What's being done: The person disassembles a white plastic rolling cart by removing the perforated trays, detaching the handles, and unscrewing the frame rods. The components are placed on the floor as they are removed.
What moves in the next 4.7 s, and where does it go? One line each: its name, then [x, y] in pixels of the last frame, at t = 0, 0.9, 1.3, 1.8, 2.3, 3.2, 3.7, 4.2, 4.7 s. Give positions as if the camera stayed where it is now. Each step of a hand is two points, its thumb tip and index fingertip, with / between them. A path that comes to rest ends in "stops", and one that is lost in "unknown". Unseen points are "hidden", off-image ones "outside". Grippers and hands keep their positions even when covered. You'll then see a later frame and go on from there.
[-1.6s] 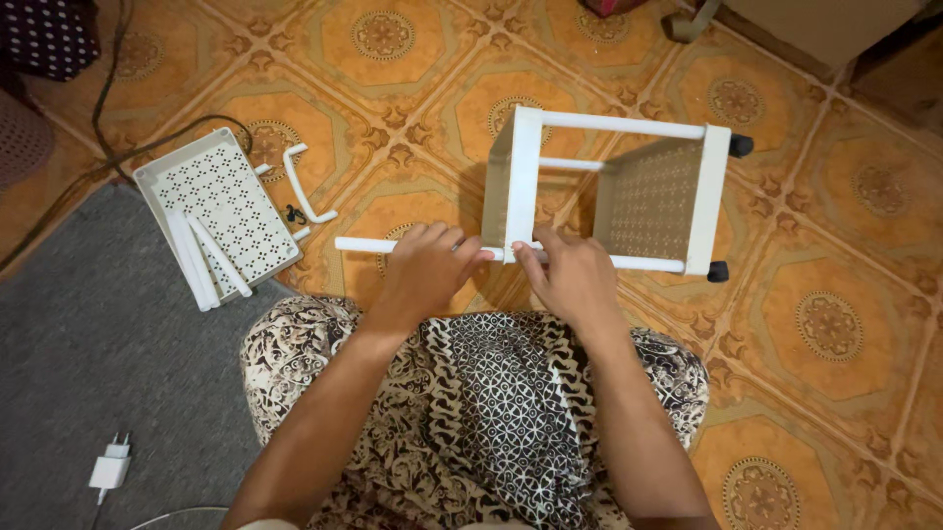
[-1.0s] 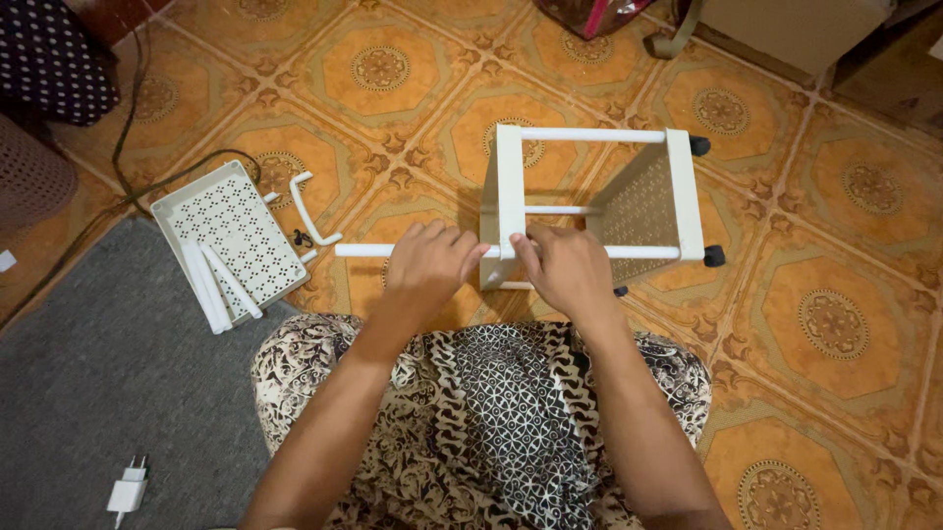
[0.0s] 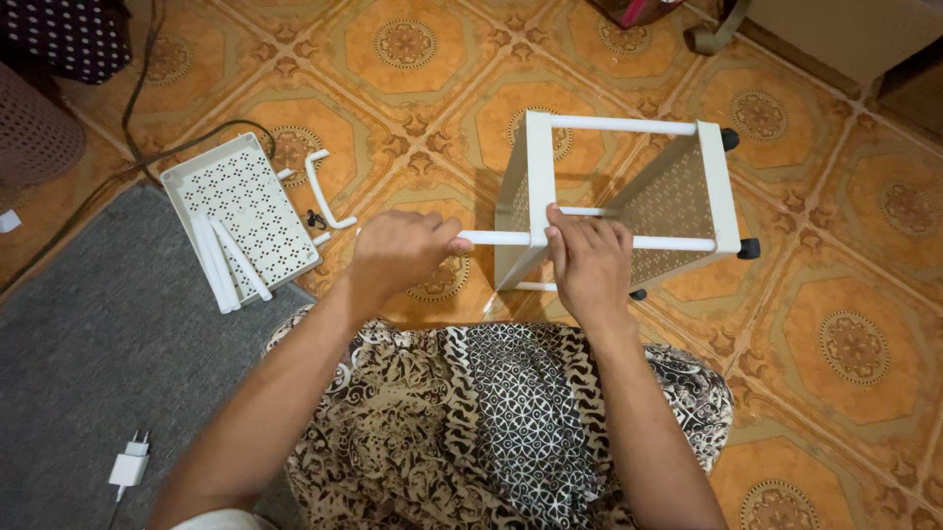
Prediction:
white plastic rod: [443, 236] [441, 233] [443, 233] [444, 231] [441, 231] [445, 233] [449, 234] [428, 217] [305, 200]
left hand: [467, 244]/[441, 237] [509, 244]/[504, 234] [519, 249]/[516, 221] [511, 249]/[510, 221] [470, 243]/[478, 224] [442, 243]/[434, 221] [435, 253]/[427, 224] [404, 243]/[407, 230] [316, 252]/[303, 217]
right hand: [550, 229]/[551, 208] [550, 230]/[552, 209] [550, 230]/[552, 211] [553, 228]/[554, 210] [549, 227]/[551, 209] [549, 224]/[551, 207] [552, 224]/[552, 207] [535, 234]/[539, 220] [324, 279]/[318, 242]

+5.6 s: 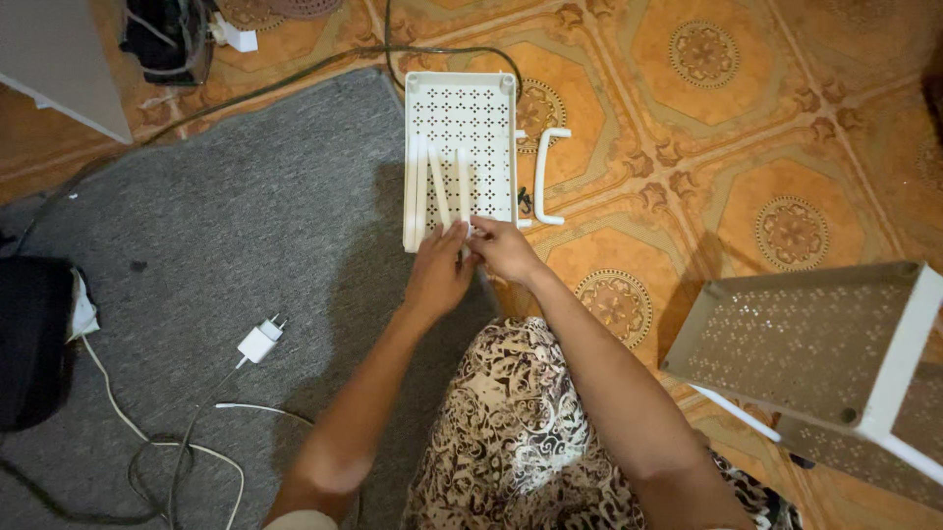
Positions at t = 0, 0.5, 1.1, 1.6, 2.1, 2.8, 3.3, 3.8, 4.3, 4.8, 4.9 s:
white plastic rolling cart frame: [855, 383] [855, 383] [855, 383] [855, 383] [868, 360] [812, 355] [804, 345] [807, 345] [810, 337] [807, 327] [807, 320]
white plastic rod: [464, 191] [452, 183] [439, 193] stops
white perforated tray: [803, 346] [803, 346] [803, 346] [803, 346] [827, 331] [771, 305] [755, 300] [754, 295] [754, 290] [741, 277] [736, 273]
left hand: [473, 259]/[461, 224] [472, 258]/[455, 218] [511, 252]/[501, 204] [758, 363]/[763, 309] [871, 467]/[856, 423] [797, 409]/[781, 376] [767, 400]/[760, 375] [763, 392]/[752, 368] [739, 393]/[724, 370] [771, 369]/[748, 368] [769, 361]/[749, 359]
right hand: [472, 241]/[471, 222] [477, 246]/[471, 217] [541, 254]/[547, 198] [744, 360]/[797, 322] [924, 494]/outside [825, 438]/[840, 420] [815, 436]/[829, 418] [805, 424]/[819, 407] [816, 417]/[843, 404] [784, 398]/[831, 408] [747, 395]/[791, 393]

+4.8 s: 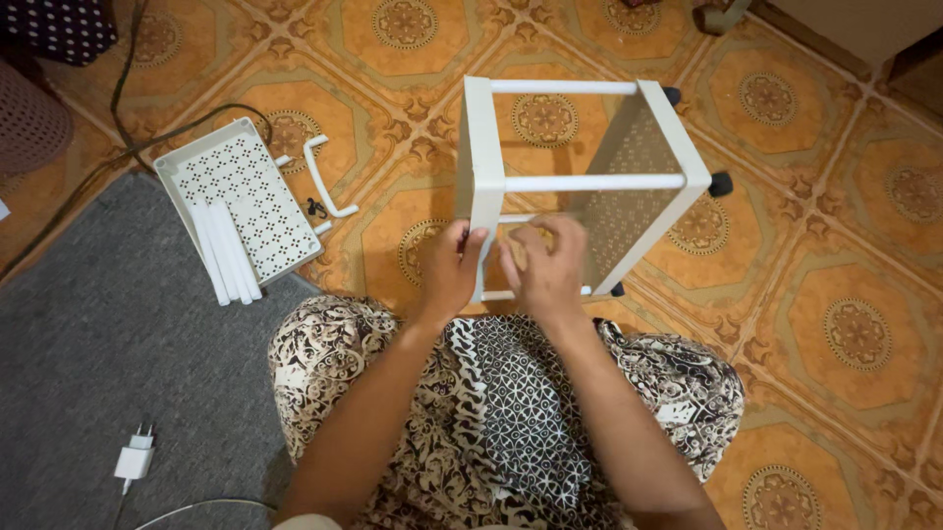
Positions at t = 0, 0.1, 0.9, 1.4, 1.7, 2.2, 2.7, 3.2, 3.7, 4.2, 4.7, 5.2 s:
white plastic rolling cart frame: [589, 180] [586, 175] [587, 161] [580, 157] [576, 163] [576, 180] [576, 191] [586, 179] [585, 177] [588, 177] [590, 182] [579, 188]
white perforated tray: [479, 174] [476, 172] [478, 155] [474, 154] [477, 156] [482, 165] [487, 179] [493, 171] [483, 168] [483, 168] [482, 174] [477, 181]
left hand: [483, 228]/[480, 237] [482, 223]/[481, 230] [471, 257]/[468, 254] [461, 245]/[463, 228] [460, 233]/[466, 204] [463, 224]/[467, 200] [467, 239]/[467, 216] [482, 245]/[480, 255] [476, 212]/[474, 209] [480, 242]/[475, 246] [480, 248]/[476, 237] [477, 247]/[480, 237]
right hand: [499, 243]/[516, 230] [488, 257]/[504, 237] [477, 234]/[489, 246] [482, 275]/[490, 267] [484, 274]/[487, 264] [482, 273]/[489, 266] [494, 277]/[494, 243] [516, 244]/[533, 240] [495, 276]/[494, 260] [495, 263]/[497, 244] stops

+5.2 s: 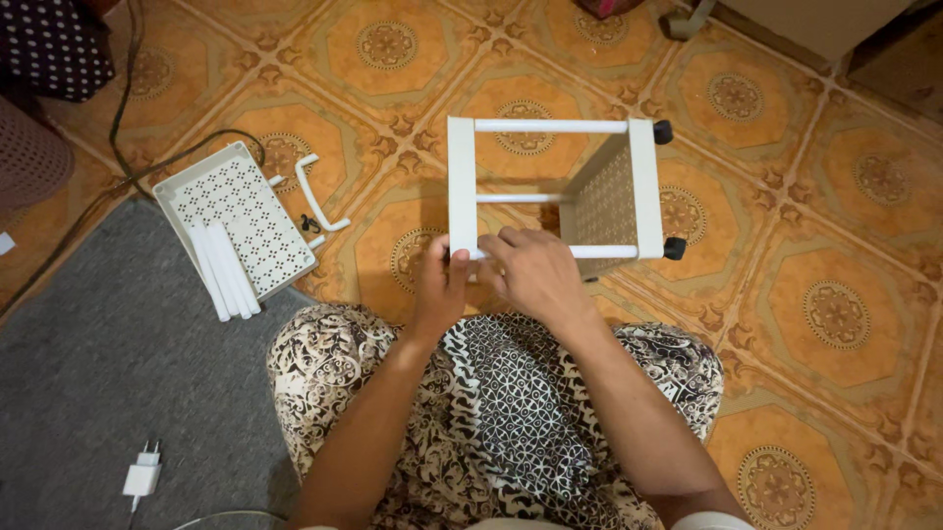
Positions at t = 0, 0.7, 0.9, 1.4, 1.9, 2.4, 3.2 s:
white plastic rolling cart frame: [563, 191] [568, 196] [569, 195] [570, 195] [580, 198] [585, 197] [594, 182]
left hand: [465, 251]/[467, 241] [418, 228]/[422, 212] [446, 238]/[442, 224] [471, 250]/[471, 240] [465, 254]/[470, 244] [458, 254]/[459, 236] [472, 255]/[471, 263]
right hand: [484, 268]/[485, 247] [509, 258]/[517, 226] [505, 257]/[506, 235] [493, 258]/[494, 240] [487, 261]/[492, 245] [476, 265]/[483, 223] [500, 247]/[505, 246]

